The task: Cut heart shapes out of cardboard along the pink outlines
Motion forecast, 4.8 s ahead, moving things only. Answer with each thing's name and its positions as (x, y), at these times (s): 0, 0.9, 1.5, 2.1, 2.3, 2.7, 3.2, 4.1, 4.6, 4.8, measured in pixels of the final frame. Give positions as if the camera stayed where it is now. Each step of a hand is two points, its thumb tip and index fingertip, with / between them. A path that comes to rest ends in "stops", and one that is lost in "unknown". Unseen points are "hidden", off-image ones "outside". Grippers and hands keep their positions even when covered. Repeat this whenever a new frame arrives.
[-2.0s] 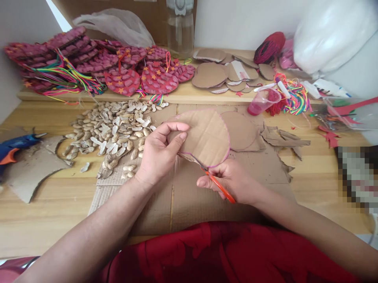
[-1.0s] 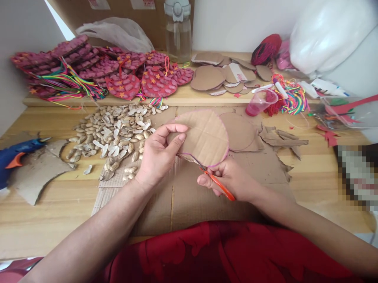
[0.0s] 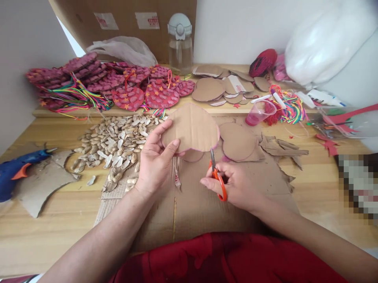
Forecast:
orange-handled scissors: (216, 175) (191, 197) (253, 165) (246, 181) (251, 184) (244, 164) (210, 141) (267, 154) (261, 147) (262, 148)
cardboard heart with pink outline: (192, 130) (179, 114) (204, 136) (213, 188) (222, 197) (215, 201) (215, 201) (215, 201) (222, 209) (215, 212)
cardboard heart with white tape patch: (193, 156) (193, 156) (193, 156) (193, 156) (193, 156) (193, 156) (185, 142) (195, 133) stops
left hand: (180, 142)/(172, 122) (170, 135)/(147, 107) (192, 153)/(186, 142) (213, 191)/(211, 176) (215, 201)/(210, 193) (183, 150)/(169, 125) (183, 152)/(166, 123) (177, 143)/(175, 128) (214, 223)/(227, 172) (209, 203)/(219, 165)
right hand: (201, 183)/(210, 185) (197, 200)/(196, 199) (236, 162)/(233, 160) (228, 184)/(226, 176) (232, 187)/(230, 180) (225, 164)/(230, 162) (212, 145)/(212, 144) (260, 157)/(268, 162) (247, 155)/(263, 154) (247, 153)/(263, 152)

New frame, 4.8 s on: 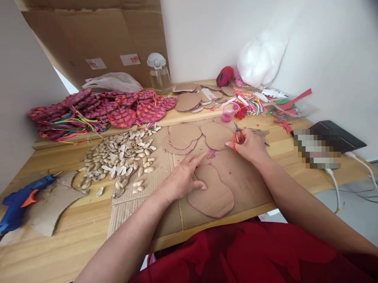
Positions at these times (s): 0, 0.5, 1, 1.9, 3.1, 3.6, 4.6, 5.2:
orange-handled scissors: (237, 136) (220, 149) (202, 152) (207, 146) (213, 183) (219, 144) (212, 152) (213, 154)
cardboard heart with pink outline: (211, 193) (211, 201) (211, 201) (211, 201) (200, 191) (202, 184) stops
cardboard heart with white tape patch: (183, 135) (183, 135) (186, 135) (186, 134) (135, 125) (170, 136) (176, 144) (177, 144)
left hand: (206, 187)/(207, 155) (174, 148)/(174, 138) (172, 147)/(173, 147) (181, 134)/(176, 130) (153, 134)/(143, 134) (182, 147)/(175, 142) (182, 146)/(171, 139) (182, 147)/(169, 138)
right hand: (227, 143)/(238, 140) (212, 151)/(218, 151) (198, 155)/(199, 152) (200, 148)/(203, 147) (211, 203)/(207, 177) (203, 144)/(205, 146) (205, 154)/(212, 158) (203, 157)/(216, 160)

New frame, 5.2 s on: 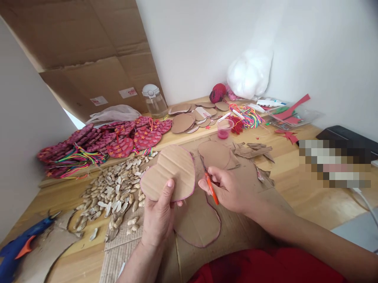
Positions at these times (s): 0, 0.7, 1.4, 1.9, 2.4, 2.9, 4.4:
cardboard heart with white tape patch: (169, 175) (178, 178) stops
left hand: (173, 180)/(161, 168) (183, 184)/(169, 171) (184, 184)/(168, 172) (182, 185)/(167, 173) (185, 184)/(173, 177) (183, 185)/(164, 172) (184, 185)/(174, 180)

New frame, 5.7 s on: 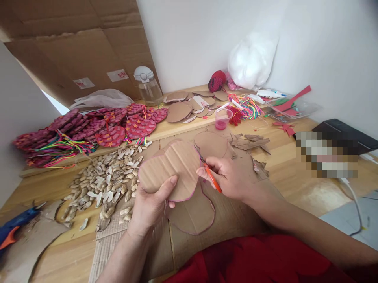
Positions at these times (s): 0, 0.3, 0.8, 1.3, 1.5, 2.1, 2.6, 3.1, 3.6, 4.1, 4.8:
orange-handled scissors: (209, 171) (210, 161) (204, 170) (203, 169) (209, 158) (206, 168) (201, 174) (197, 177) (197, 180) (198, 180) (216, 152)
cardboard heart with pink outline: (193, 212) (193, 212) (193, 212) (193, 212) (193, 212) hidden hidden hidden hidden hidden (197, 176)
cardboard heart with white tape patch: (171, 171) (164, 164) (168, 164) (175, 162) (149, 160) (196, 207) (194, 202) (191, 203) (190, 204) (193, 210) (200, 166)
left hand: (178, 175)/(166, 169) (167, 171)/(160, 160) (170, 171)/(166, 161) (174, 173)/(175, 168) (158, 173)/(159, 166) (202, 240)/(187, 184) (196, 233)/(181, 183) (188, 226)/(182, 184) (180, 215)/(172, 182) (183, 200)/(175, 200) (193, 179)/(184, 148)
right hand: (196, 173)/(212, 178) (194, 171)/(207, 170) (189, 187)/(193, 177) (189, 180)/(194, 173) (198, 158)/(203, 165) (191, 172)/(201, 172) (197, 187)/(202, 180) (199, 189)/(200, 183) (199, 190)/(201, 186) (198, 191)/(202, 186) (205, 159)/(210, 155)

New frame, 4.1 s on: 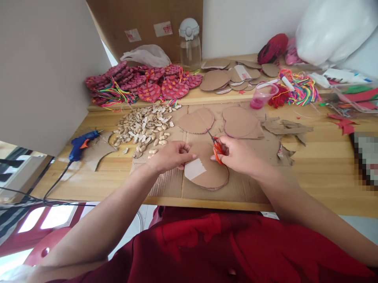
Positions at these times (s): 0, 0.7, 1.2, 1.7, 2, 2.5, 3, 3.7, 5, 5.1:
orange-handled scissors: (217, 147) (245, 121) (252, 119) (254, 124) (263, 120) (267, 124) (271, 124) (259, 132) (256, 131) (254, 130)
cardboard heart with white tape patch: (206, 167) (226, 127) (224, 123) (219, 125) (214, 116) (211, 117) (212, 118) (210, 120) (212, 118) (213, 119)
left hand: (199, 156)/(192, 155) (220, 128)/(219, 101) (209, 126)/(206, 114) (210, 133)/(209, 134) (204, 128)/(203, 125) (204, 129)/(201, 127) (206, 130)/(200, 125) (206, 130)/(201, 121) (204, 128)/(186, 108) (205, 128)/(187, 108)
right hand: (213, 156)/(219, 153) (233, 123)/(237, 124) (234, 120)/(244, 124) (234, 124)/(245, 124) (242, 117)/(252, 119) (242, 119)/(243, 115) (242, 118)/(244, 120) (242, 123)/(236, 116) (242, 123)/(234, 113) (241, 124)/(233, 113)

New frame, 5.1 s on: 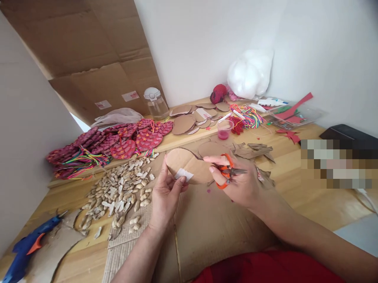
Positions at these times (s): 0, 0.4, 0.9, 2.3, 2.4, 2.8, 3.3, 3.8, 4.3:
orange-handled scissors: (227, 171) (225, 162) (231, 156) (236, 163) (237, 164) (234, 184) (237, 163) (221, 171) (226, 171)
cardboard heart with white tape patch: (190, 166) (194, 169) (199, 168) (195, 175) (193, 175) (189, 176) (188, 175) (186, 170) (188, 170)
left hand: (185, 176)/(164, 159) (189, 182)/(172, 162) (191, 183)/(175, 159) (182, 175)/(168, 154) (182, 176)/(169, 155) (175, 174)/(170, 163) (176, 176)/(175, 169) (178, 175)/(173, 165) (178, 175)/(172, 164)
right hand: (214, 167)/(204, 160) (212, 169)/(203, 162) (211, 163)/(210, 157) (212, 170)/(208, 162) (212, 171)/(207, 164) (212, 175)/(202, 174) (211, 168)/(206, 154) (198, 179)/(207, 178) (201, 175)/(216, 181)

